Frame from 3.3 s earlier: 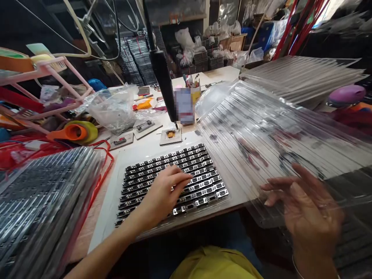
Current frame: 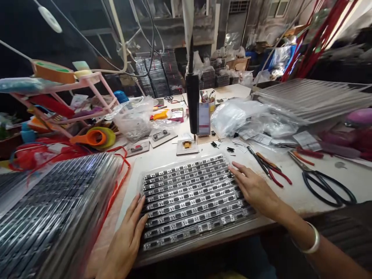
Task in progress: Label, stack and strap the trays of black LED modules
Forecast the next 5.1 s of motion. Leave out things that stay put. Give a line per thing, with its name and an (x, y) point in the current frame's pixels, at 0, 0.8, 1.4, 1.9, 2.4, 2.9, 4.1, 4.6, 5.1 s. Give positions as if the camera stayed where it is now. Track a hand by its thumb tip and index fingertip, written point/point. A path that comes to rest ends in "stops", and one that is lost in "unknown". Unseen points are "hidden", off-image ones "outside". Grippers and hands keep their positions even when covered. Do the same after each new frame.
clear ribbed plastic tray cover: (191, 198) (187, 203) (208, 209) (187, 164) (190, 195) (189, 199) (50, 199) stops
tray of black LED modules: (191, 201) (189, 203) (211, 214) (190, 170) (191, 204) (190, 204) (193, 200) stops
left hand: (145, 216)/(144, 196) (139, 214)/(140, 196) (145, 268)/(155, 241) (117, 202)/(116, 191) (140, 190)/(140, 198) (135, 219)/(135, 206) (87, 235)/(78, 216) (195, 260)/(186, 219) (166, 249)/(153, 218)
right hand: (238, 177)/(227, 167) (235, 177)/(222, 170) (251, 182)/(238, 170) (239, 152)/(233, 148) (225, 174)/(225, 172) (239, 190)/(230, 179) (246, 185)/(238, 179) stops

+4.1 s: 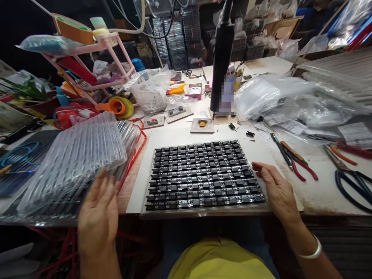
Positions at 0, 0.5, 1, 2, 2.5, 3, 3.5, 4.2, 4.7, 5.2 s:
left hand: (113, 183)/(106, 168) (199, 221)/(195, 188) (175, 208)/(166, 182) (187, 211)/(184, 184) (160, 193)/(155, 172) (161, 155)/(157, 143) (149, 156)/(147, 150) (147, 159)/(150, 152) (146, 189)/(144, 173) (140, 190)/(141, 177)
right hand: (263, 170)/(254, 164) (262, 171)/(254, 165) (261, 172)/(254, 165) (261, 171)/(254, 165) (264, 173)/(250, 171) (268, 173)/(251, 161) (254, 169)/(251, 159) (251, 169)/(251, 160) (258, 182)/(259, 169) (259, 180)/(258, 169)

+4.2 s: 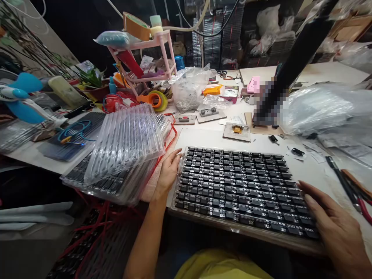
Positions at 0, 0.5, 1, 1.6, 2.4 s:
left hand: (182, 155)/(182, 148) (179, 184)/(177, 168) (173, 184)/(173, 171) (195, 206)/(185, 177) (196, 204)/(188, 176)
right hand: (304, 194)/(300, 182) (312, 212)/(309, 195) (312, 209)/(307, 195) (318, 208)/(305, 194) (308, 209)/(305, 194)

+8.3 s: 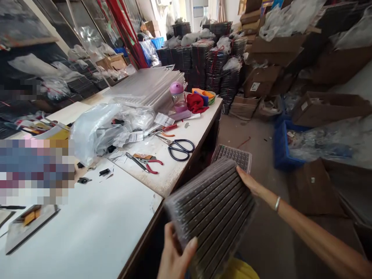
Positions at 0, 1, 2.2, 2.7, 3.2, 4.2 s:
tray of black LED modules: (212, 217) (231, 174) (229, 176) (227, 176) (227, 176) (226, 192)
left hand: (191, 237)/(180, 223) (220, 191)/(217, 194) (209, 189)/(200, 190) (208, 188)/(200, 190) (208, 188)/(199, 191) (202, 195)/(195, 196)
right hand: (236, 166)/(226, 170) (229, 142)/(229, 142) unknown

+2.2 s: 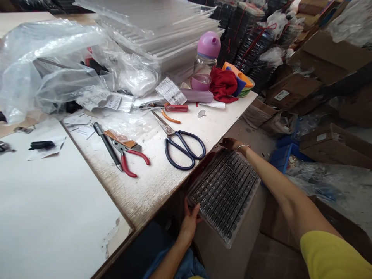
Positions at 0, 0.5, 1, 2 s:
tray of black LED modules: (226, 194) (225, 193) (224, 193) (216, 210)
left hand: (198, 202)/(185, 195) (198, 201)/(186, 195) (198, 201)/(184, 196) (188, 209)/(178, 202)

